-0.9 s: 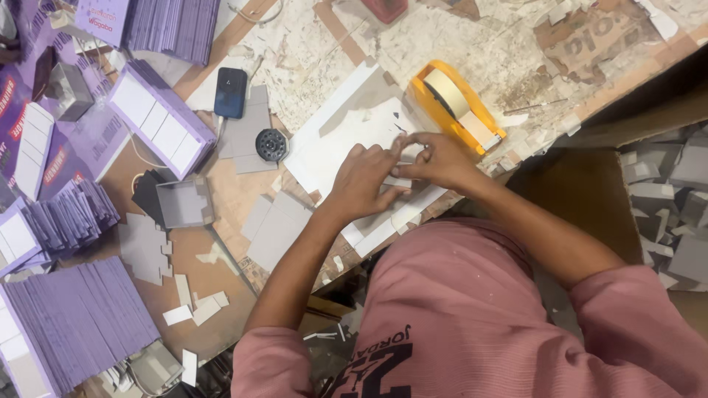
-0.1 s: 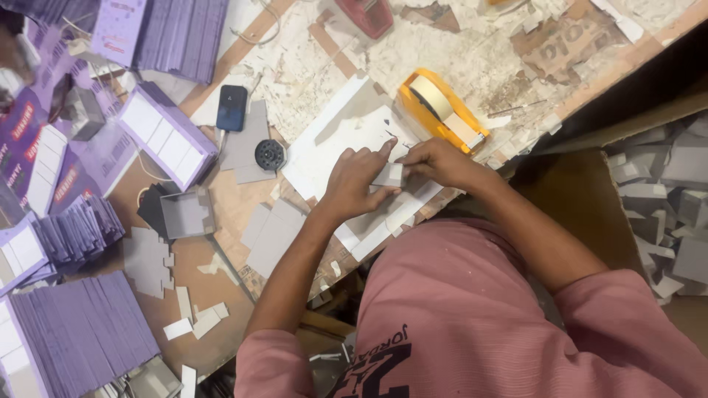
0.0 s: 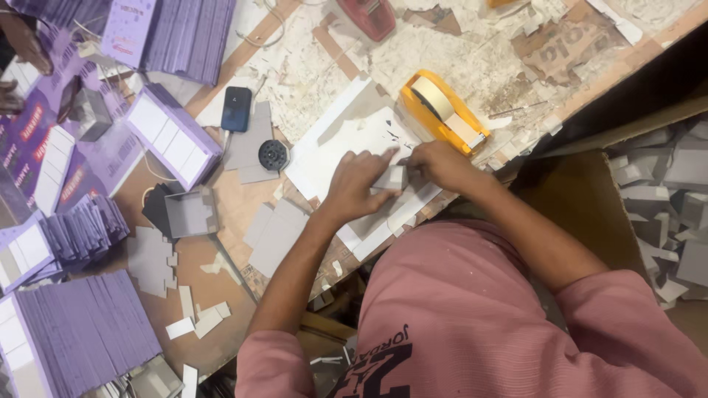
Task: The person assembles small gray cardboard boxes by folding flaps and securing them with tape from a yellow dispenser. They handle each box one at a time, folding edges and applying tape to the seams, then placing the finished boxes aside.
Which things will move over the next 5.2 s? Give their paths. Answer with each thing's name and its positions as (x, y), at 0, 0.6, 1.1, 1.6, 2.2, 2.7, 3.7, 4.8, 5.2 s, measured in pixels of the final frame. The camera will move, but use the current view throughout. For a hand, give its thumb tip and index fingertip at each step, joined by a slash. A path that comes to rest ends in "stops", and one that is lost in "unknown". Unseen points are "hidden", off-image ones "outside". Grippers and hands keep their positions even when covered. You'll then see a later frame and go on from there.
left hand: (398, 195)/(394, 152) (394, 202)/(385, 185) (390, 187)/(390, 159) stops
right hand: (419, 166)/(399, 161) (404, 187)/(392, 159) (450, 144)/(457, 117) (474, 135)/(474, 138) (531, 131)/(542, 112) (472, 128)/(493, 95) (492, 146)/(517, 99) (395, 182)/(410, 141) (402, 177)/(414, 142)

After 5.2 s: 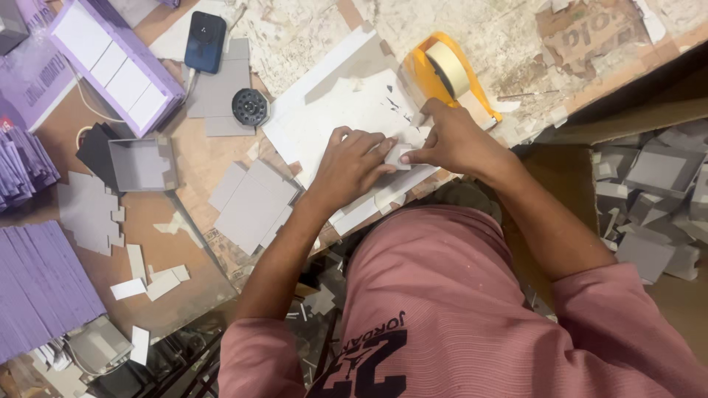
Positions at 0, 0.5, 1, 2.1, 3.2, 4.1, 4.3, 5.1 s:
small gray cardboard box: (396, 157) (402, 156) (396, 160) (397, 174) (406, 173) (397, 175) (397, 176) (529, 159)
left hand: (394, 172)/(393, 141) (396, 175)/(394, 142) (395, 172)/(389, 131) (391, 186)/(404, 152) (393, 187)/(401, 154) (391, 188)/(399, 153) (392, 188)/(400, 154) (390, 200)/(389, 195)
right hand: (406, 160)/(423, 122) (425, 135)/(424, 115) (407, 148)/(414, 127) (410, 172)/(414, 142) (421, 183)/(419, 152) (398, 175)/(397, 172) (410, 179)/(406, 178) (561, 218)/(554, 200)

